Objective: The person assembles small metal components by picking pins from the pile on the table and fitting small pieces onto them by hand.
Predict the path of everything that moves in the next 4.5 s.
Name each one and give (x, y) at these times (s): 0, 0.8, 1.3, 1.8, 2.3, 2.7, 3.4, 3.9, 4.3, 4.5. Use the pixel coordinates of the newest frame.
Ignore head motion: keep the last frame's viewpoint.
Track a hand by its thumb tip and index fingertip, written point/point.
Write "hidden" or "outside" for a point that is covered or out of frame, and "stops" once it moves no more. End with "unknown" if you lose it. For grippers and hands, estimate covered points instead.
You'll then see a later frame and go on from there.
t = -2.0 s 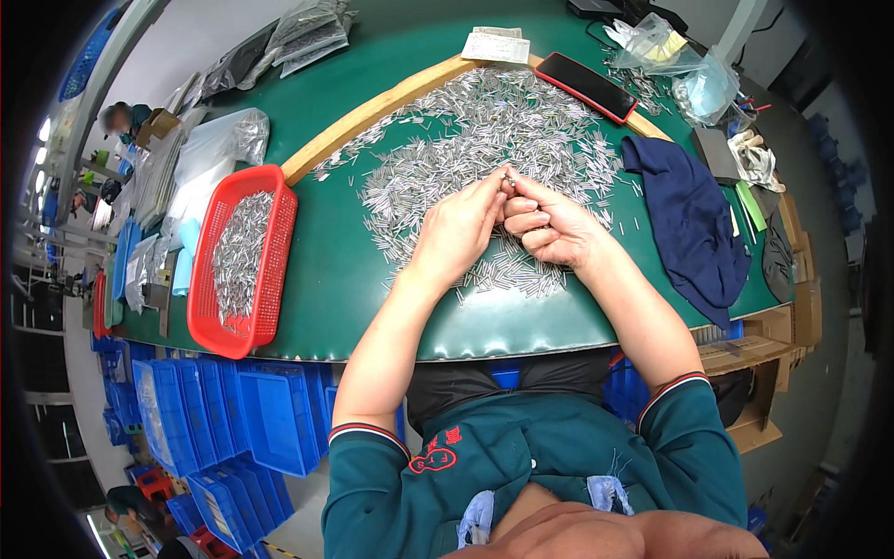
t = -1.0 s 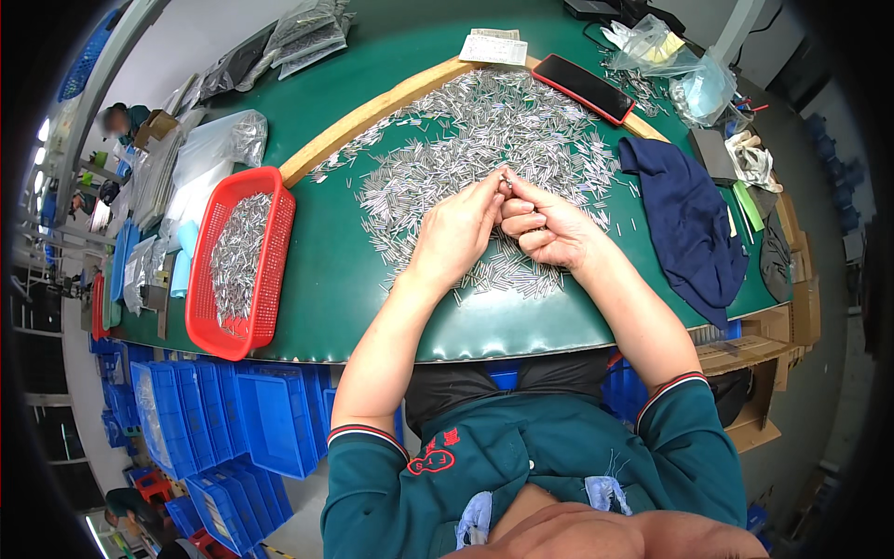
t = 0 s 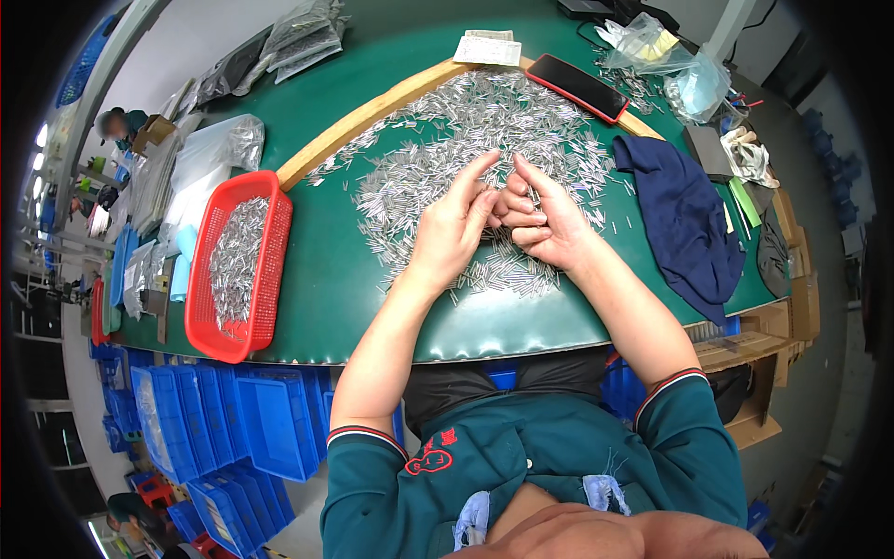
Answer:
left hand: (496, 197)/(500, 164) (486, 190)/(490, 166) (476, 179)/(481, 151) (485, 188)/(479, 161) (468, 215)/(434, 168) (477, 201)/(474, 191) (482, 181)/(485, 171) (481, 185)/(486, 168) stops
right hand: (523, 154)/(522, 186) (502, 173)/(496, 190) (517, 161)/(498, 182) (503, 174)/(494, 188) (514, 168)/(504, 177) (534, 148)/(512, 178) (504, 176)/(493, 182) stops

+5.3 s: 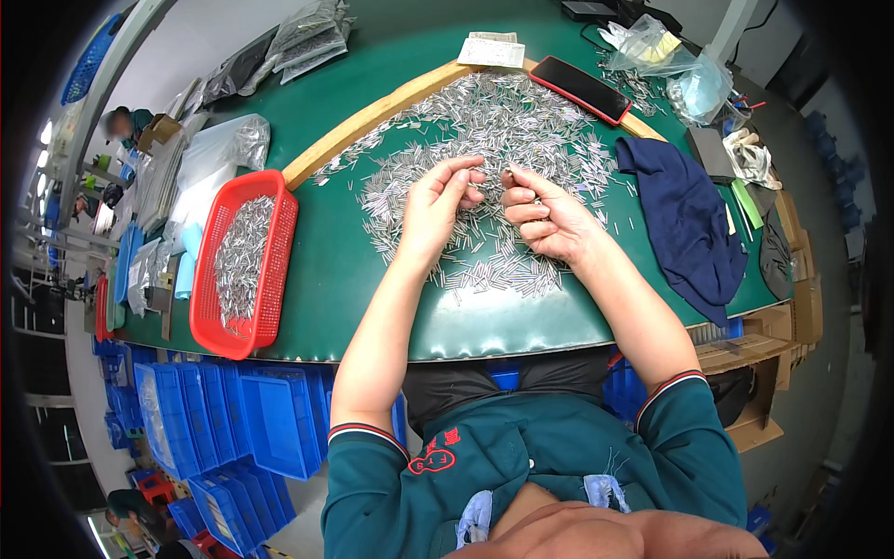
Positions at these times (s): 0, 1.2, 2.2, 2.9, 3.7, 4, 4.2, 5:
left hand: (467, 169)/(478, 161) (447, 174)/(432, 159) (485, 178)/(491, 168) (489, 181)/(493, 164) (470, 169)/(478, 157) (479, 173)/(482, 153) (486, 182)/(483, 148) (488, 180)/(479, 141)

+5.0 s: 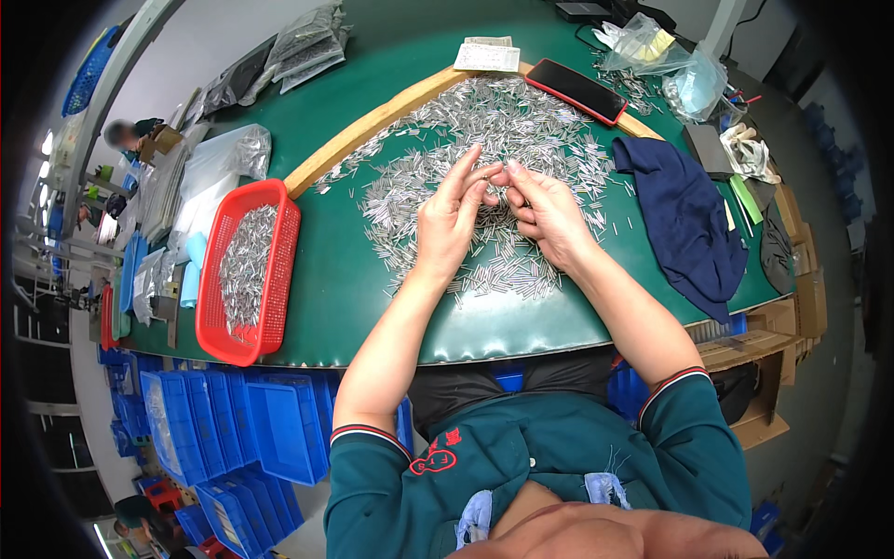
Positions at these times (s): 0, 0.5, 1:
left hand: (486, 184)/(476, 146) (499, 193)/(482, 144) (484, 209)/(486, 198)

